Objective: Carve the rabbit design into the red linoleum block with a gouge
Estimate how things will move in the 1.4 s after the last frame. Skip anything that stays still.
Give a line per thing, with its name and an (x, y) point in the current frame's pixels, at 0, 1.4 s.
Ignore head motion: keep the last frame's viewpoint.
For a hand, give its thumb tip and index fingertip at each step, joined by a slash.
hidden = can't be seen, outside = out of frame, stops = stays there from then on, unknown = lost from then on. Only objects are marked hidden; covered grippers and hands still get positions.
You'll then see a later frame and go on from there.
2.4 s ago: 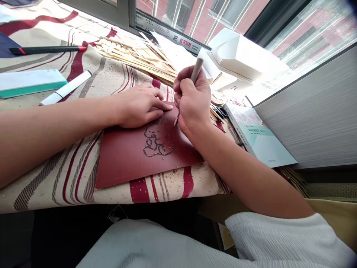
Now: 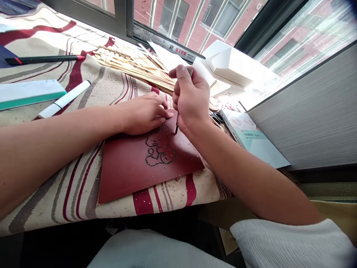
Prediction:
wooden-handled carving gouge: (183, 101) (192, 98)
left hand: (168, 119)/(170, 122) (161, 114)/(167, 114)
right hand: (178, 44)/(175, 78) (208, 25)/(190, 71)

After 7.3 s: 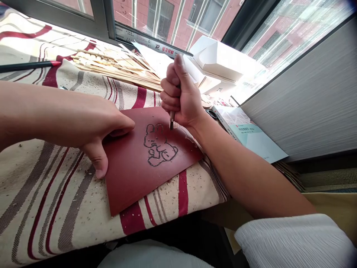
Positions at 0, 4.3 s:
right hand: (169, 38)/(176, 84) (163, 55)/(168, 83)

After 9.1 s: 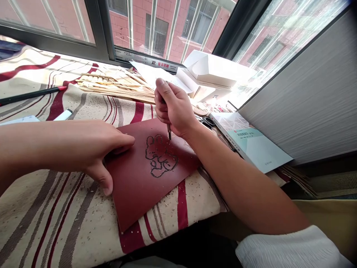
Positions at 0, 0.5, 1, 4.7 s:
wooden-handled carving gouge: (167, 112) (166, 116) (157, 117) (167, 117)
right hand: (153, 66)/(162, 99) (155, 80)/(161, 100) (134, 84)/(152, 106) (159, 81)/(164, 102)

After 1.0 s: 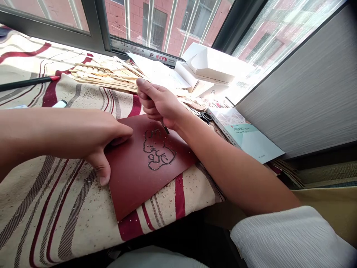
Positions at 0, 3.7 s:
wooden-handled carving gouge: (155, 109) (165, 109)
right hand: (131, 73)/(150, 97) (157, 72)/(163, 94)

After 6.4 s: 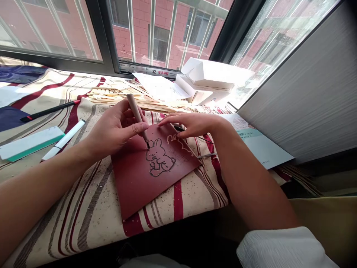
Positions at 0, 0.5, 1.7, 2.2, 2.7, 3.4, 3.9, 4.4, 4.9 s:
red linoleum block with rabbit design: (153, 166) (135, 172) (115, 180) (115, 181) (115, 181) (114, 180) (113, 183) stops
wooden-handled carving gouge: (139, 121) (135, 120) (139, 124) (141, 124) (144, 125) (137, 119) (138, 123) (131, 121) (132, 119)
left hand: (151, 125)/(142, 119) (147, 122)/(139, 118) (154, 94)/(144, 114) (155, 81)/(146, 120) (161, 89)/(143, 120) (142, 82)/(135, 113) (144, 85)/(136, 120) (136, 83)/(131, 119) (132, 77)/(127, 113)
right hand: (182, 137)/(158, 129) (173, 146)/(152, 127) (160, 151)/(140, 140) (163, 167)/(141, 143) (159, 184)/(138, 147) (160, 183)/(137, 145) (160, 183)/(139, 144) (161, 183)/(140, 142) (162, 181)/(140, 140)

